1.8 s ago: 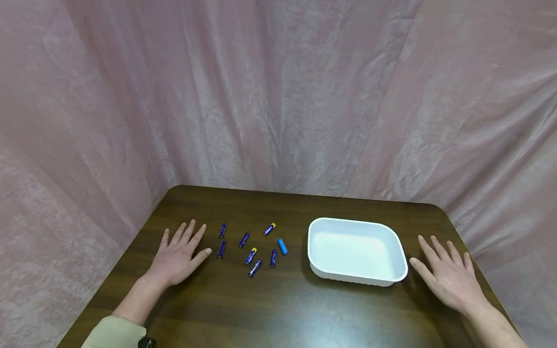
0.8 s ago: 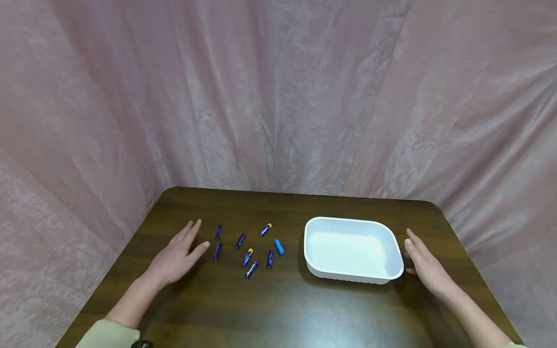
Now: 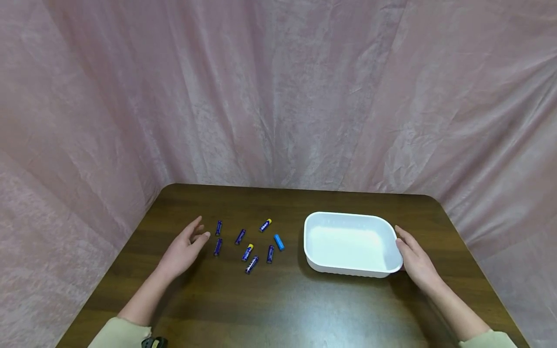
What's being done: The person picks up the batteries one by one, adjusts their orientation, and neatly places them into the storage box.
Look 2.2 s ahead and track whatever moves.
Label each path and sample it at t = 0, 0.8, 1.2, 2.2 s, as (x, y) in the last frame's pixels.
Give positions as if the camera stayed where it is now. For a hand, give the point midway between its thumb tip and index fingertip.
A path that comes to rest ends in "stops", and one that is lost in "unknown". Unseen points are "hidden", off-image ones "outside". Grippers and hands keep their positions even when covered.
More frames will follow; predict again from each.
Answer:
left hand: (202, 222) (202, 221) (207, 219) (216, 221)

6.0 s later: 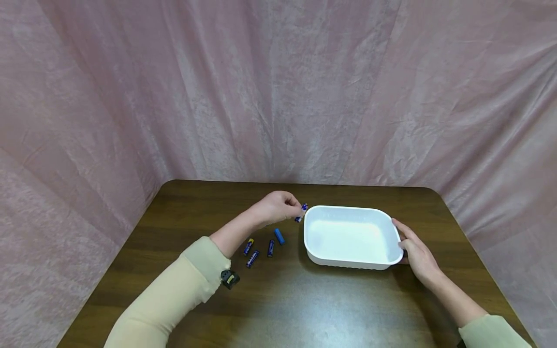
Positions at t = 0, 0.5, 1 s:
dark blue battery: (301, 213) (335, 217) (358, 228)
left hand: (299, 212) (333, 217) (355, 229)

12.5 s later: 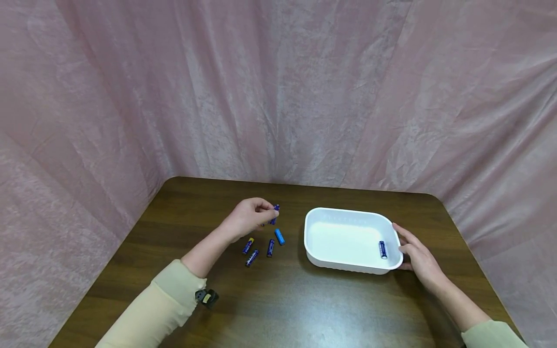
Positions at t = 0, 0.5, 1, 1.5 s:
dark blue battery: (275, 214) (291, 215) (314, 217) hidden
left hand: (274, 213) (290, 214) (312, 216) unknown

